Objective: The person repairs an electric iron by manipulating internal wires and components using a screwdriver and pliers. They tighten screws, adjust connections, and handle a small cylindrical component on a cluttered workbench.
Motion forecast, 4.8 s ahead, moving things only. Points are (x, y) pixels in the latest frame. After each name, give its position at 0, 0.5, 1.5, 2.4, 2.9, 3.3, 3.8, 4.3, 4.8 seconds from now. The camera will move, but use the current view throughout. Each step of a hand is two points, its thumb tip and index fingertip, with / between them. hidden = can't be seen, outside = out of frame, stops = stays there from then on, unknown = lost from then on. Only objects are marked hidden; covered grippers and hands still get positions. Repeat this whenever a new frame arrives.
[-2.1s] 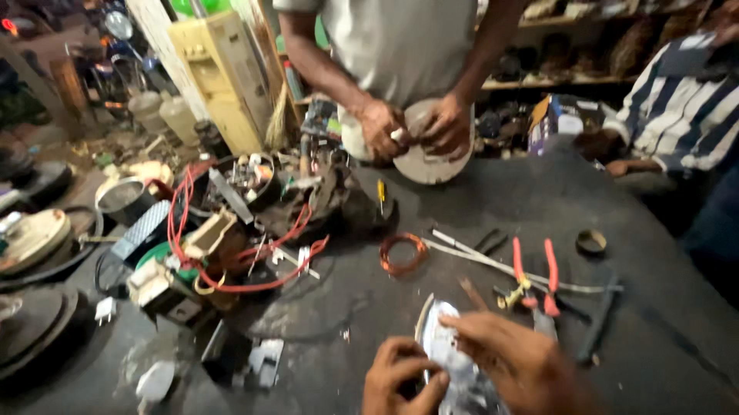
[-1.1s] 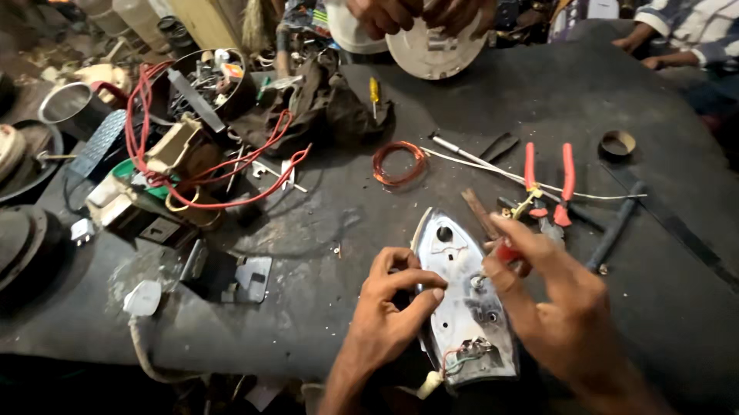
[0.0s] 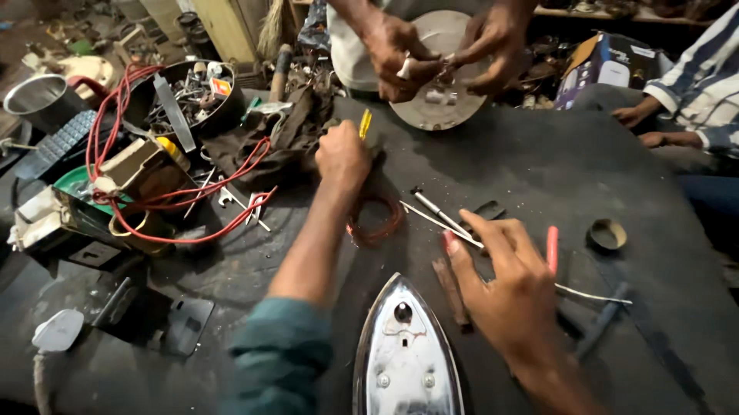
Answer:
opened electric iron base: (406, 363) (406, 363) (436, 378) (436, 387) (431, 390) (432, 388) (430, 410) (433, 395) (424, 410)
yellow-handled screwdriver: (365, 124) (435, 378) outside outside outside outside outside outside hidden
red-capped tester screwdriver: (449, 241) (443, 274) (443, 274) (443, 274) (443, 274) hidden hidden hidden hidden
left hand: (360, 140)/(353, 137) (411, 352)/(408, 337) outside/(388, 379) outside/(368, 345) outside/(371, 347) outside/(371, 348) (368, 414)/(371, 347) outside/(376, 353) (379, 414)/(381, 355)
right hand: (454, 245)/(465, 215) (445, 358)/(430, 318) outside/(413, 376) (358, 394)/(378, 374) (382, 398)/(394, 374) (383, 393)/(406, 362) (418, 381)/(419, 370) (405, 398)/(390, 368) (422, 388)/(424, 376)

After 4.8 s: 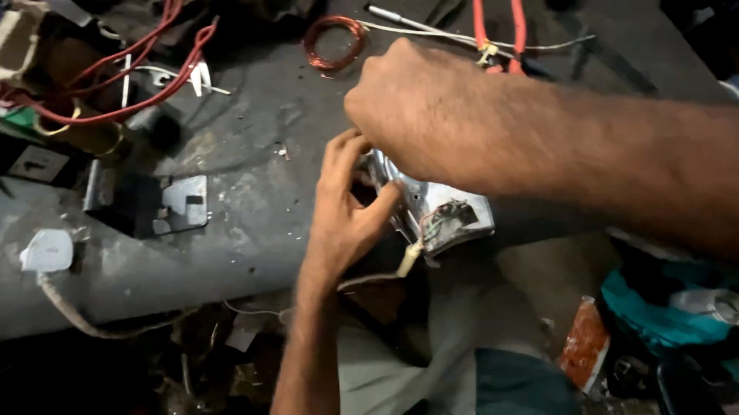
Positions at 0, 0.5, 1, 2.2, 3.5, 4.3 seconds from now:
opened electric iron base: (430, 198) (434, 185) (409, 201) (440, 158) (450, 181) (445, 169)
left hand: (395, 185)/(379, 135) (401, 185)/(385, 136) (392, 181)/(379, 138) (445, 176)/(447, 130) (453, 149)/(453, 139) (434, 131)/(427, 103)
right hand: (427, 142)/(424, 132) (372, 54)/(427, 109) (380, 49)/(391, 113) (497, 37)/(483, 94) (430, 86)/(428, 57) (474, 119)/(456, 95)

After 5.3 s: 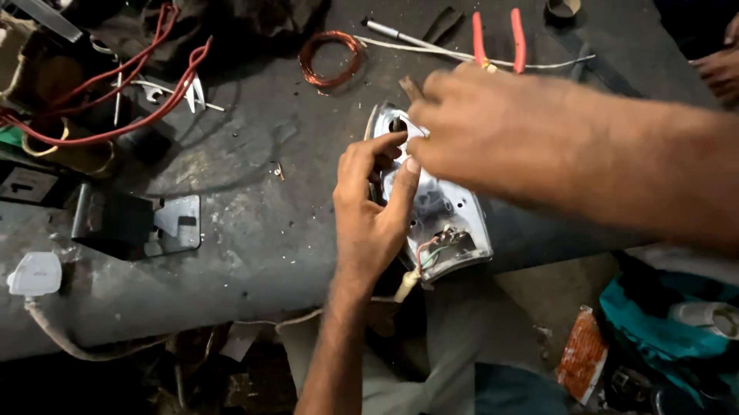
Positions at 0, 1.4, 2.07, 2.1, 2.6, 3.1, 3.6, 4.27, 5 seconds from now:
opened electric iron base: (433, 198) (439, 193) (438, 197) (439, 197) (439, 183) (433, 197) (437, 199) (428, 212) (435, 211)
left hand: (414, 164)/(401, 136) (410, 158)/(402, 129) (409, 155)/(404, 127) (409, 154)/(404, 127) (398, 151)/(406, 124) (393, 155)/(398, 129) (388, 152)/(398, 124) (366, 172)/(385, 137) (370, 169)/(387, 141)
right hand: (466, 156)/(441, 136) (477, 149)/(477, 139) (473, 146)/(498, 117) (473, 148)/(499, 118) (492, 150)/(500, 142) (468, 157)/(477, 149) (466, 154)/(482, 148) (416, 170)/(403, 160) (415, 168)/(394, 157)

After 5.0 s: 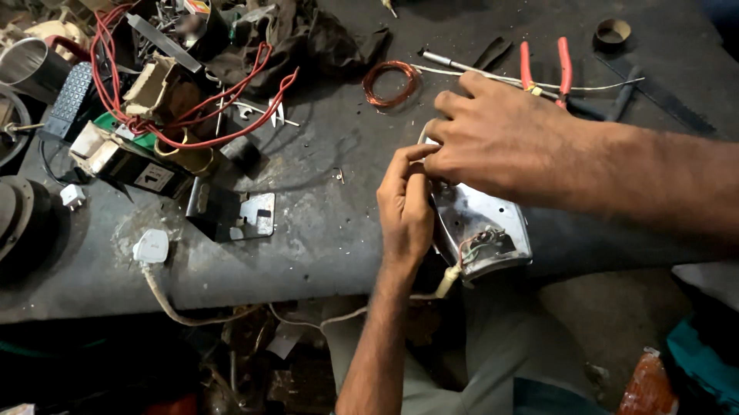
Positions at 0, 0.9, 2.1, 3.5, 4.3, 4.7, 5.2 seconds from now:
opened electric iron base: (476, 212) (478, 214) (482, 212) (466, 195) (470, 194) (472, 193) (471, 200)
left hand: (418, 172)/(434, 148) (419, 168)/(431, 148) (413, 168)/(423, 145) (407, 191)/(422, 168) (410, 186)/(426, 165) (411, 181)/(427, 160) (408, 91)/(401, 76)
right hand: (458, 169)/(440, 161) (450, 169)/(462, 162) (458, 181)/(462, 173) (540, 42)/(541, 24) (534, 54)/(535, 37) (533, 56)/(533, 39) (526, 57)/(526, 40)

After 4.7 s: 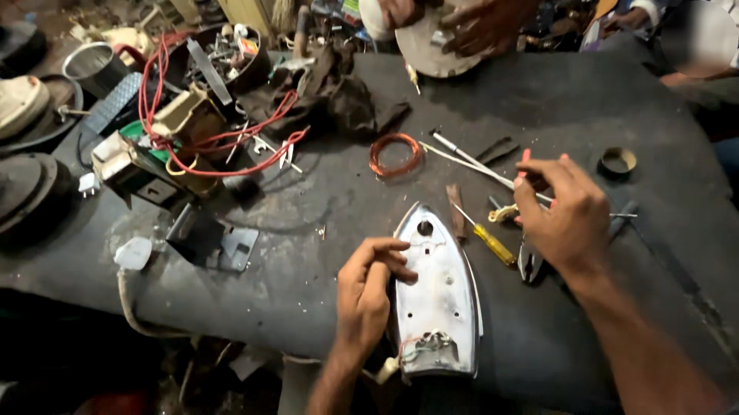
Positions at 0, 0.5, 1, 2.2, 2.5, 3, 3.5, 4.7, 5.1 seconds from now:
coil of copper wire: (396, 154) (400, 155) (461, 169) (497, 202) (484, 200) (477, 204) (486, 214) (293, 195) (293, 195)
left hand: (380, 264)/(401, 248) (406, 176)/(403, 161) (435, 154)/(449, 161) (493, 185)/(494, 200) (489, 174)/(492, 196) (485, 164)/(492, 189) (493, 179)/(490, 201) (289, 312)/(281, 295) (368, 349)/(359, 326)
right hand: (521, 180)/(525, 165) (515, 179)/(518, 165) (502, 178)/(500, 150) (521, 190)/(500, 195) (499, 192)/(487, 196) (495, 186)/(496, 170) (501, 193)/(492, 189) (511, 183)/(503, 177) (509, 182)/(505, 178)

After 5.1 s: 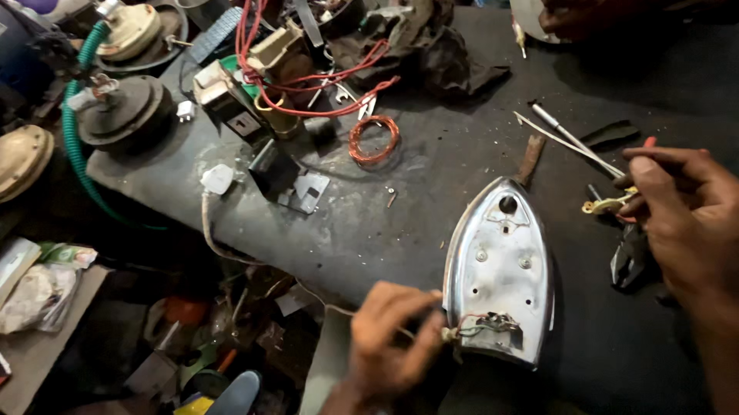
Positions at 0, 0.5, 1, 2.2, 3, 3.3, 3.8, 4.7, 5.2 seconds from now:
small cylindrical bead: (390, 190) (390, 190) hidden hidden (536, 258) (531, 254) (561, 223) (562, 404) (523, 370)
left hand: (435, 313)/(431, 289) (388, 215)/(381, 191) (394, 189)/(386, 188) (380, 203)/(372, 187) (544, 273)/(545, 270) (529, 281)/(523, 270) (457, 362)/(484, 329) (473, 363)/(472, 339) (467, 360)/(468, 340)
right hand: (641, 161)/(633, 157) (605, 169)/(610, 161) (587, 187)/(601, 168) (593, 180)/(604, 162) (554, 290)/(549, 258) (549, 273)/(548, 253) (572, 236)/(572, 222) outside/(553, 395) (529, 388)/(520, 369)

